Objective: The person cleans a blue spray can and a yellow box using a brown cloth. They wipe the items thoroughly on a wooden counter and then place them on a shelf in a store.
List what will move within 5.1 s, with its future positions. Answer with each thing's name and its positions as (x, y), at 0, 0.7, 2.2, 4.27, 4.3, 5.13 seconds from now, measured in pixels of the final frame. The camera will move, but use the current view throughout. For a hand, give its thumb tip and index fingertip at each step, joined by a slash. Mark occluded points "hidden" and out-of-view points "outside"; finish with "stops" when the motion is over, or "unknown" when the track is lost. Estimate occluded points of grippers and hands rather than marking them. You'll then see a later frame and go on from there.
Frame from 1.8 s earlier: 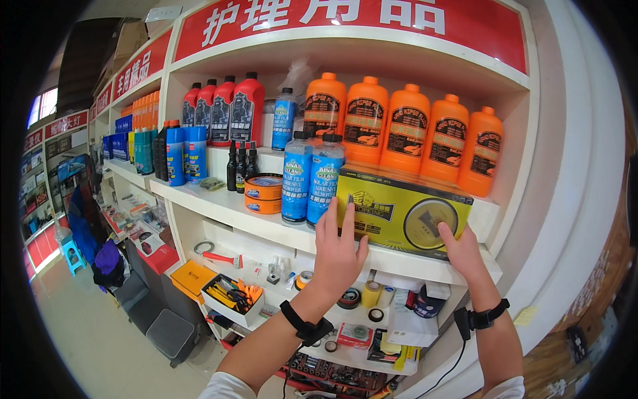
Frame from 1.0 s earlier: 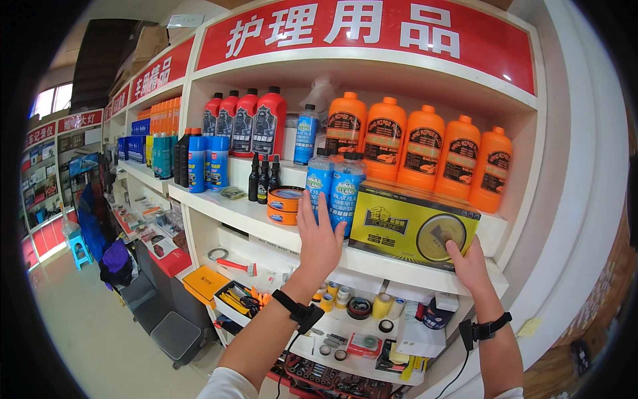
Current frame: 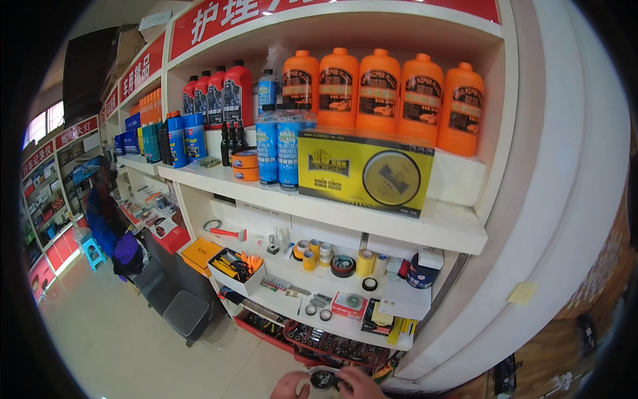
left hand: (311, 386)/(307, 373) outside unknown
right hand: (343, 379)/(343, 373) outside unknown

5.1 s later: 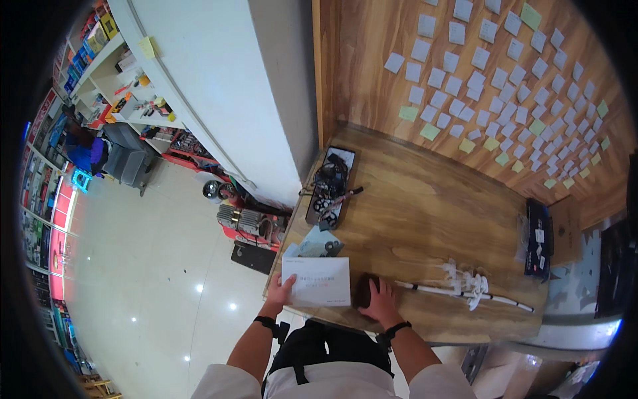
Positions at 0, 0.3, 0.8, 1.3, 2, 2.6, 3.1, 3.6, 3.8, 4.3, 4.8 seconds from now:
white box with printed text: (316, 281) (317, 282) (331, 280) stops
brown cloth: (367, 291) (369, 292) (374, 292) (306, 267) (311, 300) (251, 330) (185, 363) (148, 367) (168, 353) (178, 357) (180, 355)
left hand: (294, 274)/(287, 270) (293, 274)/(290, 273) (310, 273)/(302, 268) (304, 285)/(312, 289) (284, 287)/(308, 289) (260, 326)/(255, 317) (207, 355)/(194, 340) (175, 338)/(174, 334) (172, 329)/(196, 323) (169, 338)/(187, 330) (167, 331)/(172, 319)
right hand: (359, 307)/(371, 277) (360, 310)/(371, 278) (372, 292)/(388, 277) (315, 275)/(307, 258) (314, 314)/(305, 299) (260, 317)/(257, 298) (207, 346)/(196, 337) (178, 343)/(166, 340) (189, 371)/(178, 368) (202, 337)/(207, 315) (207, 335)/(205, 322)

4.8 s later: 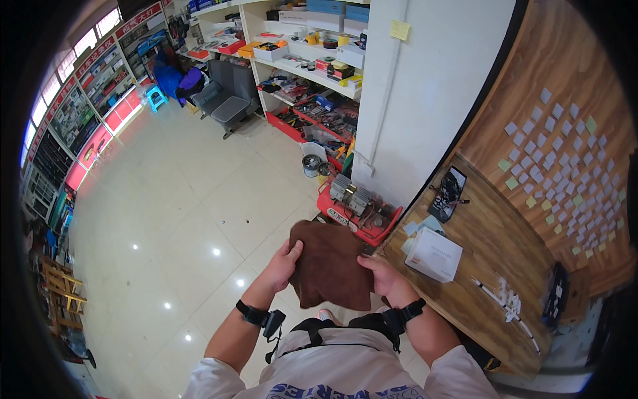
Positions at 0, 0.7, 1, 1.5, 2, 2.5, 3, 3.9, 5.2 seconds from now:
white box with printed text: (434, 255) (434, 255) (434, 255) (434, 255) (447, 265) (427, 263) (427, 258) (429, 259) (438, 249)
brown cloth: (330, 264) (347, 261) (385, 268) (432, 254) (432, 250) (426, 265) (452, 251) (459, 262) (440, 271)
left hand: (304, 242)/(309, 234) (323, 243)/(330, 239) (361, 248)/(369, 255) (415, 254)/(411, 241) (402, 271)/(404, 255) (395, 272)/(401, 256) (412, 275)/(423, 250) (411, 274)/(421, 251) (436, 272)/(432, 261)
right hand: (358, 255)/(346, 247) (382, 259)/(382, 254) (405, 265)/(417, 259) (446, 253)/(453, 246) (415, 267)/(421, 235) (413, 277)/(409, 259) (444, 262)/(442, 245) (453, 277)/(458, 256) (448, 268)/(446, 264)

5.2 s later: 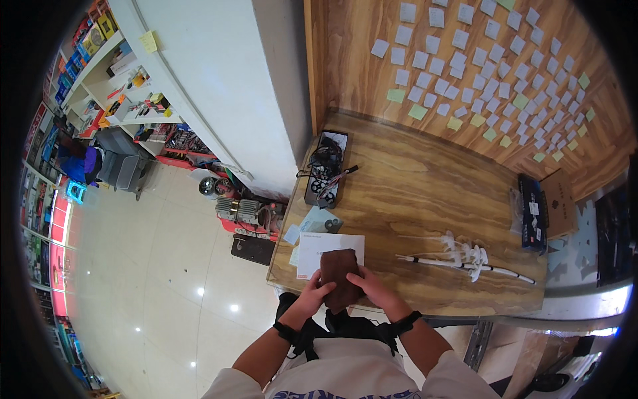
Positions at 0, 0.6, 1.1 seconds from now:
brown cloth: (340, 277) (355, 245) (371, 297)
left hand: (334, 282)/(330, 266) (309, 275)/(296, 263) (311, 272)/(300, 265)
right hand: (348, 273)/(346, 264) (355, 255)/(370, 234) (365, 302)/(368, 282)

